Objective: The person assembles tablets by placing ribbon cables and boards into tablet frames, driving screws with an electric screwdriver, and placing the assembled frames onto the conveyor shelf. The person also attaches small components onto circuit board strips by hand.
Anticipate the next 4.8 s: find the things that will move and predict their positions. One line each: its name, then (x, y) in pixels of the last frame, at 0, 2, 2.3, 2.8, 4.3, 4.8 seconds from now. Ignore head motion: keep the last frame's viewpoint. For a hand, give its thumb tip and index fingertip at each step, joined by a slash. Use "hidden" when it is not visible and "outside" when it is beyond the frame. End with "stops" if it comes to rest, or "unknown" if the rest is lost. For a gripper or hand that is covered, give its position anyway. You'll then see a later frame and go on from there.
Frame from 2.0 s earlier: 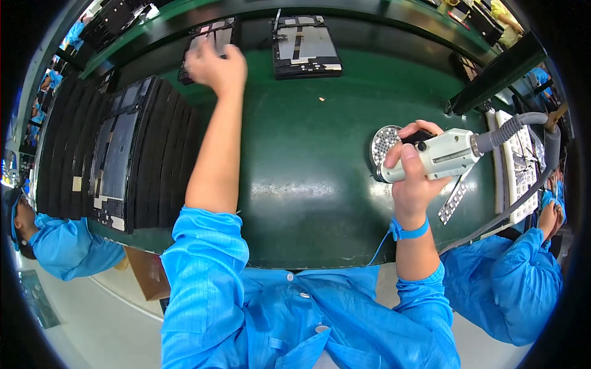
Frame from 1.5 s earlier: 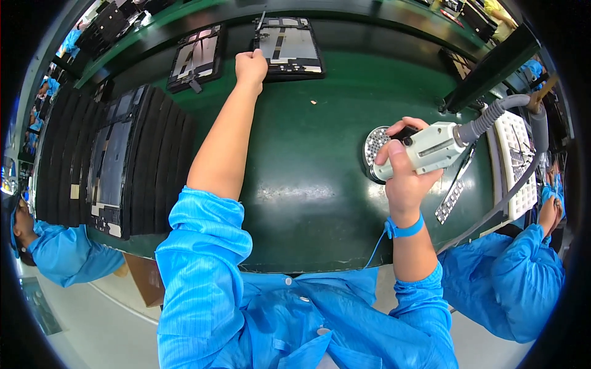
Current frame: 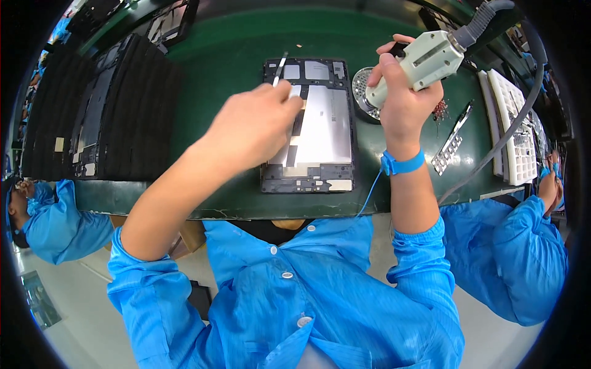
black tablet frame with silver panel: (307, 125) (304, 80) stops
pale green electric screwdriver: (420, 65) (430, 59) (431, 68) (426, 65) (444, 76) (435, 65)
left hand: (278, 127)/(289, 108) (307, 158)/(309, 148) (310, 151)/(311, 143) (306, 151)/(307, 143) (297, 141)/(305, 129) (296, 141)/(304, 129)
right hand: (385, 57)/(394, 39) (403, 46)/(413, 29) (401, 57)/(410, 42) (398, 55)/(405, 42) (418, 57)/(431, 40) (410, 50)/(421, 37)

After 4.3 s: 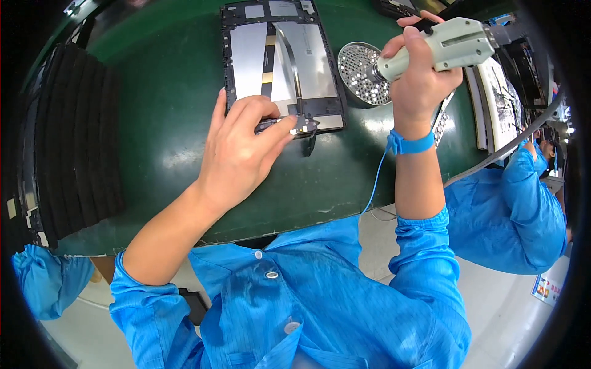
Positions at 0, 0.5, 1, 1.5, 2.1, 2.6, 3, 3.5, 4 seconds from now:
pale green electric screwdriver: (440, 49) (424, 40) (434, 45) (383, 67) (399, 64) (424, 43) (421, 43) (367, 61) (348, 63)
left hand: (280, 141)/(289, 125) (278, 141)/(286, 125) (279, 140)/(287, 125) (281, 141)/(286, 124) (280, 140)/(285, 126) (280, 141)/(285, 126) (277, 143)/(281, 127) (271, 147)/(271, 124) (272, 146)/(274, 126)
right hand: (411, 31)/(421, 14) (396, 27)/(405, 13) (399, 28)/(407, 10) (326, 75)/(330, 25) (349, 62)/(357, 19) (396, 30)/(405, 16) (392, 30)/(400, 17) (307, 74)/(309, 19) (285, 79)/(292, 26)

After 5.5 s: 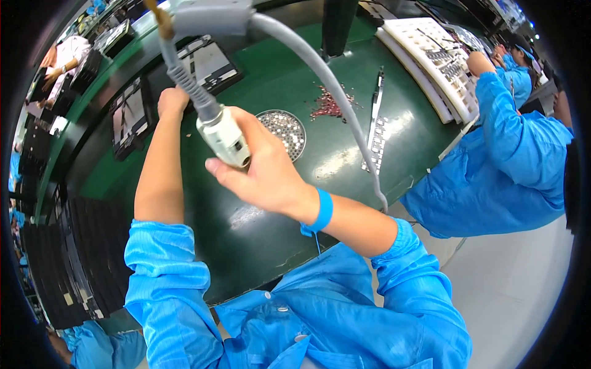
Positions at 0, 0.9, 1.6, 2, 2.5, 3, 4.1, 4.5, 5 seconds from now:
black tablet frame with silver panel: (206, 67) (191, 196) (65, 267) (64, 275) stops
pale green electric screwdriver: (224, 138) (216, 112) stops
circuit board strip with ribbon cables: (375, 145) (382, 152) (378, 145) (388, 155) (373, 160) (367, 176) (367, 195) (349, 190) (339, 201)
left hand: (183, 84)/(174, 96) (178, 225)/(165, 212) (61, 314)/(56, 304) (91, 285)/(81, 278) (298, 238)/(300, 233) (345, 195)/(343, 178) (358, 200)/(345, 177) (340, 217)/(322, 202) (336, 213)/(328, 218)
right hand: (216, 163)/(226, 112) (376, 127)/(392, 121) (377, 122)/(388, 114) (388, 132)/(398, 124) (371, 148)/(388, 134) (382, 168)/(395, 148) (355, 116)/(357, 120) (347, 125)/(349, 124) (390, 120)/(382, 108)

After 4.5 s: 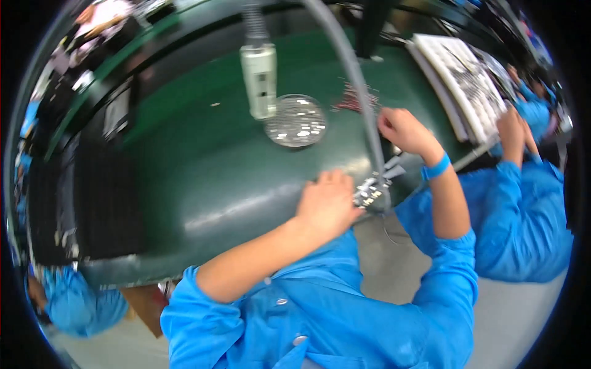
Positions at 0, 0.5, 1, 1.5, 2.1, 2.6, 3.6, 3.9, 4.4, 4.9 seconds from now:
circuit board strip with ribbon cables: (372, 187) (362, 195) (356, 172) (354, 182) (350, 181) (349, 190) (353, 181) stops
tiny component with red and black wires: hidden hidden (397, 186) (380, 199) (358, 215) (355, 219) (348, 218) (347, 217) (345, 215) (343, 215)
left hand: (358, 210)/(345, 191) (355, 203)/(347, 207) (343, 180)/(348, 188) (346, 209)/(347, 202) (346, 216)/(347, 179) (346, 221)/(351, 215) (345, 206)/(344, 170) (345, 205)/(345, 172) (343, 203)/(345, 171) (343, 202)/(341, 166)
right hand: (384, 128)/(386, 128) (424, 132)/(419, 119) (405, 181)/(400, 171) (367, 226)/(365, 221) (364, 223)/(362, 214) (364, 221)/(360, 218) (351, 220)/(351, 218) (348, 219)/(348, 217) (348, 215)/(346, 214) (347, 214)/(343, 214)

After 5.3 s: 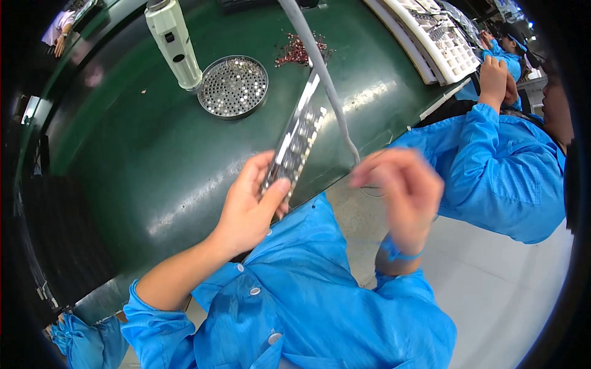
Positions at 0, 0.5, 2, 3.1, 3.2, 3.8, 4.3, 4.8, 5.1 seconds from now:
circuit board strip with ribbon cables: (295, 152) (204, 219) (220, 189) (234, 190) (232, 190) (210, 188) (215, 189) stops
left hand: (284, 182)/(278, 153) (227, 245)/(217, 233) (232, 221)/(208, 192) (241, 218)/(245, 215) (239, 217)/(243, 214) (222, 229)/(212, 210) (228, 232)/(212, 212) (232, 231)/(217, 213) (233, 229)/(220, 211)
right hand: (373, 170)/(368, 161) (325, 68)/(331, 67) (287, 197)/(277, 186) (255, 215)/(252, 210) (256, 215)/(251, 211) (248, 222)/(244, 218) (247, 220)/(245, 210) stops

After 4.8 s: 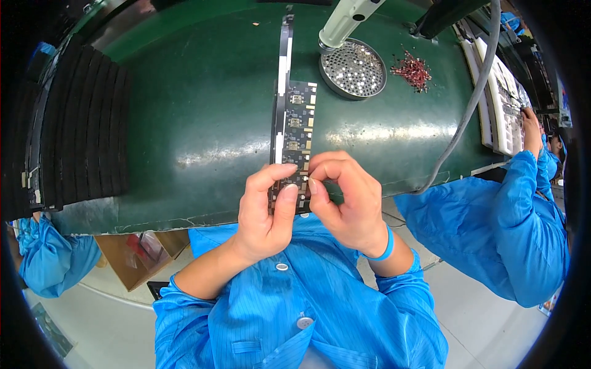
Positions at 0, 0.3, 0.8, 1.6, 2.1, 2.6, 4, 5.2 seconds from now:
circuit board strip with ribbon cables: (295, 143) (294, 144) (298, 149) (298, 151) (251, 148) (254, 141) (298, 138) (301, 152)
tiny component with red and black wires: (307, 179) (305, 178) (305, 184) (293, 171) (287, 164) (288, 157) (310, 180) (309, 193)
tiny component with red and black wires: hidden hidden hidden hidden hidden (413, 62) (315, 168) (314, 174)
left hand: (290, 191)/(286, 166) (291, 190)/(290, 166) (290, 192)/(287, 163) (284, 185)/(266, 137) (266, 186)/(255, 152) (268, 177)/(257, 146) (299, 179)/(300, 161) (295, 175)/(302, 166)
right hand: (313, 184)/(318, 176) (313, 183)/(316, 176) (315, 184)/(308, 182) (319, 185)/(310, 184) (413, 81)/(413, 72) (415, 66)/(413, 60) (325, 170)/(321, 167) (326, 175)/(324, 177)

